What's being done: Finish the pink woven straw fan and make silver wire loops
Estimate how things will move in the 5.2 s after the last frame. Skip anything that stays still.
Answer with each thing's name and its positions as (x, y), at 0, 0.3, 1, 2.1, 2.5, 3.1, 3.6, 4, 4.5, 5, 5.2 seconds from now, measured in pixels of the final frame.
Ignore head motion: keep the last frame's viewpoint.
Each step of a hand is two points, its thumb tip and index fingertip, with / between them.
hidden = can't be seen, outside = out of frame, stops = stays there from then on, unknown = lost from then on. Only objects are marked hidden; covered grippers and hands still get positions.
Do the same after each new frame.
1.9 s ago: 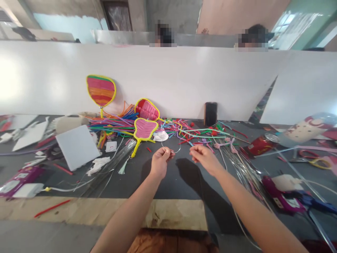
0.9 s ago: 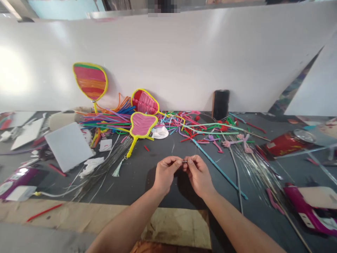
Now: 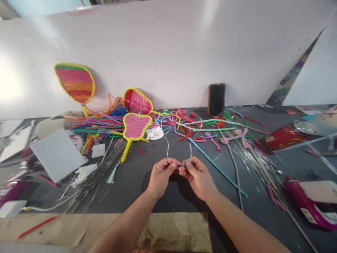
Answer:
silver wire loop: (179, 141) (176, 140) (177, 147) (177, 140) (177, 138) (179, 139) stops

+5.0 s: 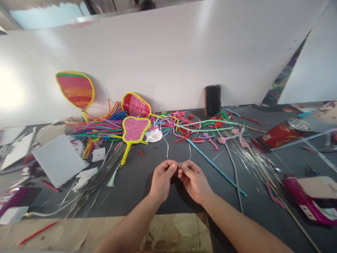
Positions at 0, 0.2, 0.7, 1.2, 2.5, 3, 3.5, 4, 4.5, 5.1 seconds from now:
silver wire loop: (178, 141) (177, 142) (175, 143) (162, 157) (157, 178) (152, 180) (153, 183) (164, 191) (153, 181) (164, 189)
thin silver binding wire: hidden hidden hidden hidden hidden hidden hidden (198, 193) (199, 189) (204, 203)
left hand: (177, 164)/(177, 167) (178, 165)/(177, 167) (176, 165)/(174, 167) (158, 175)/(156, 177) (147, 212)/(146, 217) (144, 212)/(144, 217) (144, 214)/(145, 219) (150, 227)/(148, 229) (140, 212)/(140, 216) (151, 219)/(148, 221)
right hand: (181, 164)/(184, 169) (181, 164)/(183, 169) (180, 166)/(182, 169) (219, 153)/(219, 149) (241, 157)/(240, 160) unknown

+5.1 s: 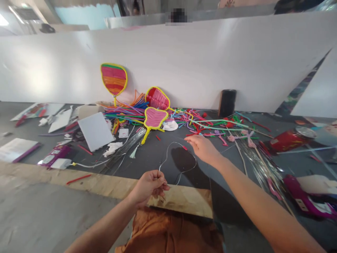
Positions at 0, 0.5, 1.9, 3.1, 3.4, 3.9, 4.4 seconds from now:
silver wire loop: (179, 161) (182, 164) (179, 160) (190, 128) (190, 131) (189, 141) (188, 129)
thin silver binding wire: (210, 177) (177, 170) (208, 168) hidden hidden hidden hidden
left hand: (168, 177)/(163, 182) (169, 177)/(164, 181) (167, 175)/(161, 181) (191, 147)/(187, 151) (189, 149)/(188, 152) (190, 151)/(188, 154) (189, 148)/(187, 152)
right hand: (191, 141)/(184, 141) (188, 157)/(181, 163) (198, 145)/(193, 145) (193, 149)/(192, 149) (192, 148)/(192, 152) (193, 150)/(193, 154) (191, 150)/(191, 152)

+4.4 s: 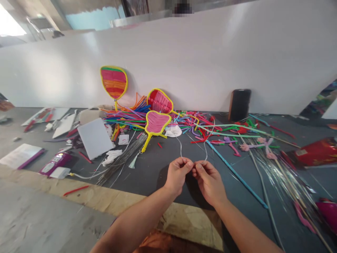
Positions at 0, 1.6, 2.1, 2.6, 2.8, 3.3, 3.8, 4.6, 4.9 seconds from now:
silver wire loop: (194, 139) (202, 138) (203, 138) (203, 138) (204, 138) (199, 137) (196, 138) (187, 144) (185, 162)
small pink woven fan with yellow rim and tassel: (157, 123) hidden (159, 115) (153, 119) stops
right hand: (197, 165)/(197, 166) (204, 165)/(208, 169) (204, 164)/(208, 168) (205, 164)/(208, 169) (205, 164)/(208, 169) (202, 163)/(203, 168) (199, 164)/(201, 169) (205, 166)/(203, 169) (194, 191)/(187, 186)

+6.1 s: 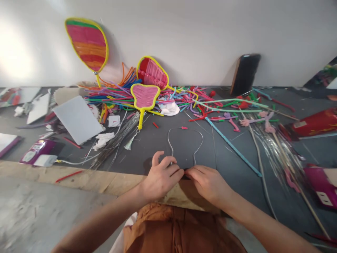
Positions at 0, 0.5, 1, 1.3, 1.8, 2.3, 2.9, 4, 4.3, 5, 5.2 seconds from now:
silver wire loop: (185, 146) (184, 147) (187, 148) (187, 151) (185, 152) (185, 153) (184, 153) (179, 155) (178, 153) (182, 155) (180, 156)
left hand: (176, 173)/(186, 175) (174, 169)/(183, 174) (175, 170)/(184, 174) (172, 171)/(183, 166) (178, 174)/(183, 178) (172, 173)/(180, 178) (168, 175)/(176, 179) (170, 179)/(175, 181) (169, 176)/(178, 180) (175, 183)/(184, 185) (175, 180)/(183, 183)
right hand: (194, 175)/(185, 177) (191, 174)/(184, 176) (195, 177)/(186, 173) (196, 176)/(187, 179) (197, 176)/(189, 181) (204, 167)/(195, 161) (194, 159)/(192, 161) (203, 157)/(197, 156) (203, 179)/(199, 179) (191, 184)/(192, 185) (192, 182)/(191, 181)

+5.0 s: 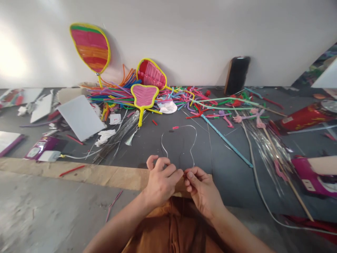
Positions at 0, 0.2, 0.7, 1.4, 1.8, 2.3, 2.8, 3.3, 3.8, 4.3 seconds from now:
silver wire loop: (179, 148) (177, 149) (176, 146) (174, 147) (172, 146) (169, 147) (172, 147) (174, 149) stops
left hand: (173, 173)/(181, 176) (172, 170)/(180, 173) (174, 168)/(182, 177) (175, 168)/(179, 168) (166, 171)/(173, 169) (169, 173)/(175, 176) (173, 173)/(181, 172) (167, 172)/(174, 175) (164, 175)/(171, 175) (165, 178)/(171, 177)
right hand: (187, 172)/(188, 175) (187, 171)/(187, 171) (188, 172)/(189, 172) (188, 168)/(190, 169) (187, 170)/(190, 169) (185, 171)/(188, 171) (185, 171)/(187, 171) (192, 171)/(189, 168) (187, 155)/(181, 159) (189, 153)/(185, 157)

